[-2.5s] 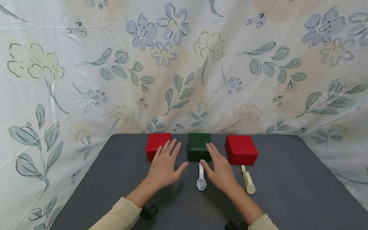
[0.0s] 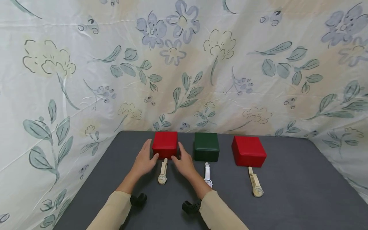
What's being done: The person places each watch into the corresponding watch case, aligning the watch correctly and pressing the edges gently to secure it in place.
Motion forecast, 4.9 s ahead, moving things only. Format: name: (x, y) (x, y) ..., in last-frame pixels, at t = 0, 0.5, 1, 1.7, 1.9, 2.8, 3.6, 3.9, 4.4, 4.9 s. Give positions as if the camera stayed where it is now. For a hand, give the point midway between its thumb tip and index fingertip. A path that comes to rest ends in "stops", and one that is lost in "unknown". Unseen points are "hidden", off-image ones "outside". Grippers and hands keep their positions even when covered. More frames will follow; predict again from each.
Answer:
white watch cushion: hidden hidden hidden (165, 149) (165, 149) (165, 149) (166, 148) (166, 148) (165, 141) (158, 146)
left hand: (154, 147) (156, 147) (158, 147) (158, 142) (158, 140) (160, 146) (166, 148) (167, 148) (165, 141) (159, 145)

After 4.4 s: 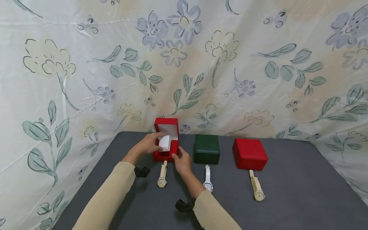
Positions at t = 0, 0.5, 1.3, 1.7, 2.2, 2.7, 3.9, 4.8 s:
white watch cushion: (165, 143) (159, 147) (150, 164) (149, 168) (153, 170) (156, 175) (161, 177) (167, 172)
cream strap watch: (162, 177) (162, 177) (162, 177) (162, 178) (166, 181) (168, 180) (169, 178) (174, 172)
left hand: (165, 143) (159, 147) (151, 164) (150, 167) (154, 169) (158, 173) (163, 175) (171, 171)
right hand: (177, 150) (176, 151) (164, 167) (162, 171) (166, 166) (168, 163) (171, 167) (174, 163)

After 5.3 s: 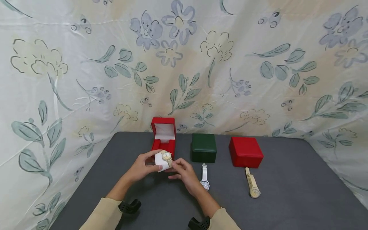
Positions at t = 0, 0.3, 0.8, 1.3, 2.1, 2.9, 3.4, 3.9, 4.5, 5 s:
white watch cushion: (160, 162) (160, 159) (162, 164) (166, 165) (170, 167) (161, 154) (161, 147) stops
cream strap watch: (167, 157) (167, 156) (168, 164) (171, 164) (174, 164) (161, 152) (163, 146) stops
left hand: (164, 159) (162, 157) (165, 163) (168, 164) (172, 167) (162, 152) (161, 145) (160, 145) (160, 146) (153, 134)
right hand: (172, 166) (171, 169) (170, 163) (172, 162) (172, 163) (169, 158) (166, 154) (163, 153) (164, 155) (169, 150)

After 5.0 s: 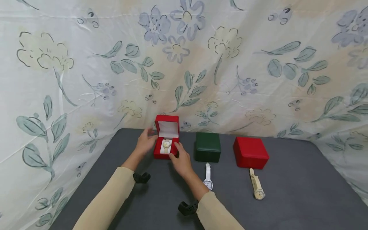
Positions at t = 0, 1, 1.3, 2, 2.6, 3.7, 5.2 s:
left hand: (157, 132) (160, 121) (159, 122) (159, 127) (158, 128) (163, 136) (203, 141)
right hand: (173, 148) (176, 145) (176, 132) (179, 131) (181, 135) (181, 144) (217, 140)

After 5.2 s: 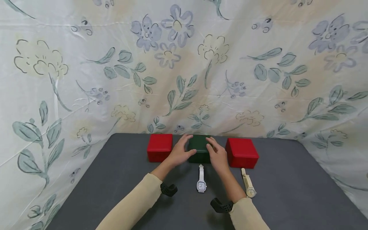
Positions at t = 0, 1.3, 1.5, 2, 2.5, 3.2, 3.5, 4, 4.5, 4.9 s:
green watch box: (200, 148) (201, 148) (201, 147) (201, 146) (200, 142) stops
white watch cushion: hidden (200, 153) (200, 153) (200, 153) (200, 153) (201, 152) (201, 151) (201, 151) (200, 143) (196, 145)
left hand: (195, 143) (197, 143) (194, 140) (194, 134) (194, 137) (201, 151) (203, 151) (202, 151) (202, 144) (199, 145)
right hand: (209, 141) (209, 151) (208, 152) (208, 153) (208, 153) (209, 153) (209, 152) (209, 152) (209, 152) (212, 151)

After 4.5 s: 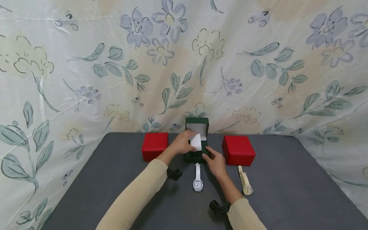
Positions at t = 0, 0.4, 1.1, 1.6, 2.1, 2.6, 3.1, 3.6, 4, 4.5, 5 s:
white watch cushion: (196, 142) (192, 145) (190, 156) (188, 161) (189, 171) (188, 173) (189, 176) (191, 176) (192, 175) (190, 169) (192, 166)
white strap watch: (198, 181) (198, 181) (198, 182) (198, 184) (198, 186) (198, 184) (199, 182) (200, 181) (201, 178) (200, 171) (202, 167)
left hand: (199, 143) (195, 145) (192, 155) (191, 160) (192, 169) (190, 172) (192, 175) (196, 175) (197, 173) (195, 167) (196, 164)
right hand: (206, 151) (209, 150) (198, 170) (199, 172) (201, 169) (200, 171) (201, 167) (200, 168) (201, 165) (202, 165) (198, 168)

